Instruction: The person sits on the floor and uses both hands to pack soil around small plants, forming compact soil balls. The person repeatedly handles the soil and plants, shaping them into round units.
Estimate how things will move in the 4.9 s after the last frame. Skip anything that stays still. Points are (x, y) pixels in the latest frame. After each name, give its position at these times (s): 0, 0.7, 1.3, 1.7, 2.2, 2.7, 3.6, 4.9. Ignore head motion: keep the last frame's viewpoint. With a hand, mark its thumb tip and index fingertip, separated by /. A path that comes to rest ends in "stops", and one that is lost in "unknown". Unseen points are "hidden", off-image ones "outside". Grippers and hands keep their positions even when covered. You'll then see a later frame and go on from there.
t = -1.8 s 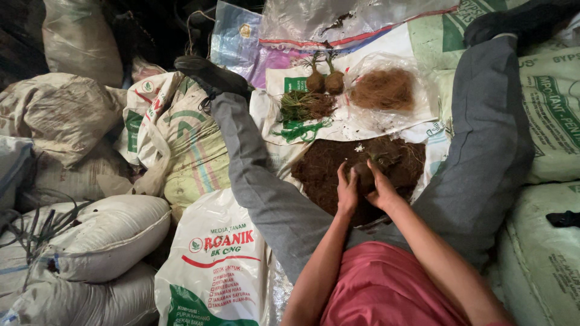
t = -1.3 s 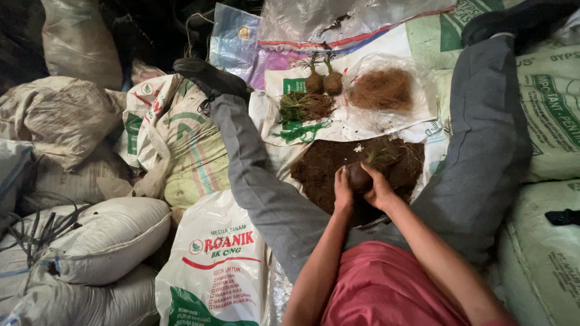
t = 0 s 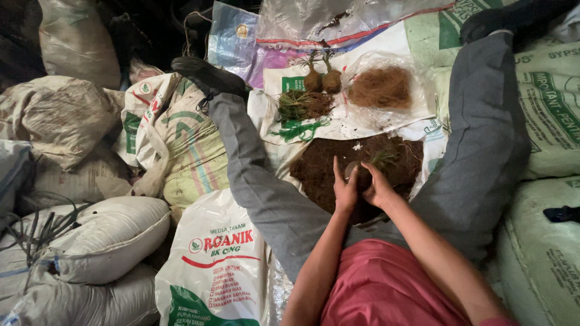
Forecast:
left hand: (357, 170)/(334, 157) (357, 169)/(338, 155) (356, 169)/(351, 162) (358, 170)/(351, 164) (353, 168)/(349, 164) (349, 169)/(345, 163) (352, 169)/(354, 162) (349, 166)/(354, 159)

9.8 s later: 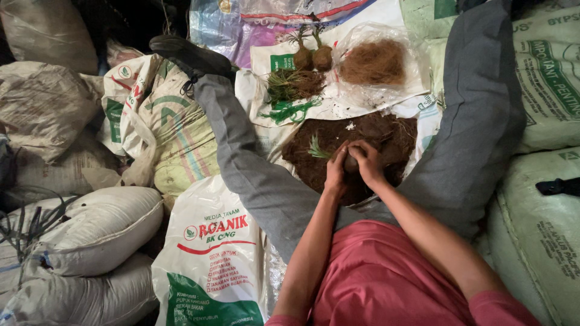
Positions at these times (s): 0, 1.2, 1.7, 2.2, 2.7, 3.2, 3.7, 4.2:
left hand: (343, 149)/(349, 142) (333, 151)/(341, 147) (336, 153)/(342, 145) (336, 147)/(352, 149) (339, 146)/(351, 143) (340, 147)/(347, 143) (338, 148)/(344, 143) (348, 153)/(336, 139)
right hand: (352, 148)/(349, 147) (336, 158)/(344, 147) (337, 158)/(345, 149) (341, 154)/(351, 143) (344, 151)/(350, 143) (346, 151)/(349, 143) (341, 156)/(348, 145) (355, 148)/(350, 146)

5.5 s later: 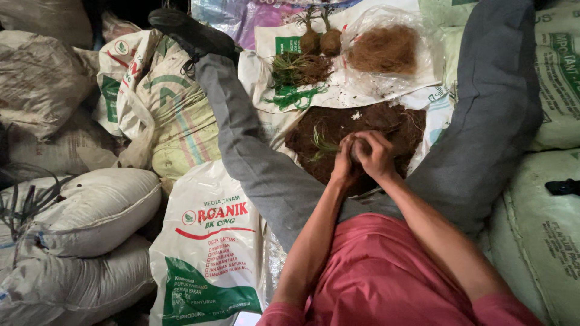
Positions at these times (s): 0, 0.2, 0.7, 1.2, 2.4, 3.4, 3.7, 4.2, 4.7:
left hand: (349, 138)/(354, 132) (347, 140)/(353, 131) (342, 142)/(351, 129) (343, 143)/(354, 133) (345, 142)/(342, 139) (346, 144)/(347, 139) (351, 145)/(353, 138) (351, 147)/(355, 136) (353, 148)/(350, 134)
right hand: (357, 141)/(359, 134) (363, 138)/(361, 134) (356, 138)/(362, 132) (358, 141)/(362, 132) (362, 143)/(357, 138) (359, 143)/(355, 141) (363, 143)/(358, 141) (358, 148)/(355, 147) (361, 141)/(357, 147)

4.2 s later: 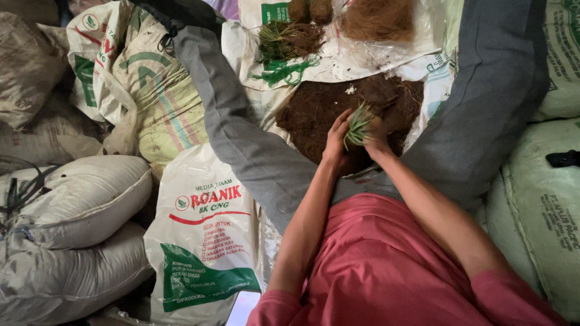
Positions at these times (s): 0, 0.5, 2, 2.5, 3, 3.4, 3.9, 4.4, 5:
soil ball with green plant: (359, 132) (354, 131) (359, 129) (356, 126) (346, 126) stops
left hand: (347, 120)/(352, 109) (350, 122)/(346, 107) (344, 126)/(354, 109) (352, 128)/(351, 120) (332, 121)/(335, 107) (330, 117)/(346, 114) (338, 117)/(348, 111) stops
right hand: (355, 122)/(352, 121) (357, 114)/(354, 120) (380, 104)/(364, 112) (369, 107)/(358, 113) (357, 112)/(350, 107) (337, 130)/(345, 107) (341, 126)/(349, 108) stops

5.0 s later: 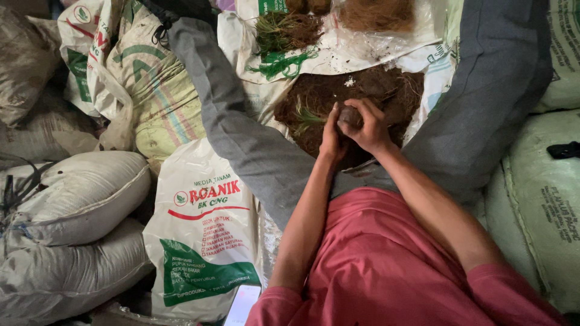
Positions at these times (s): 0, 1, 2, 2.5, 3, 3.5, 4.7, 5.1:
left hand: (335, 105)/(349, 103) (339, 111)/(344, 102) (341, 110)/(354, 110) (340, 112)/(352, 109) (337, 111)/(349, 106) (332, 109)/(342, 102) (322, 117)/(337, 105) (322, 109)/(338, 106)
right hand: (338, 121)/(347, 102) (342, 117)/(350, 106) (350, 111)/(355, 106) (345, 112)/(353, 105) (343, 120)/(349, 103) (335, 131)/(342, 107) (335, 136)/(338, 116) (328, 131)/(333, 109)

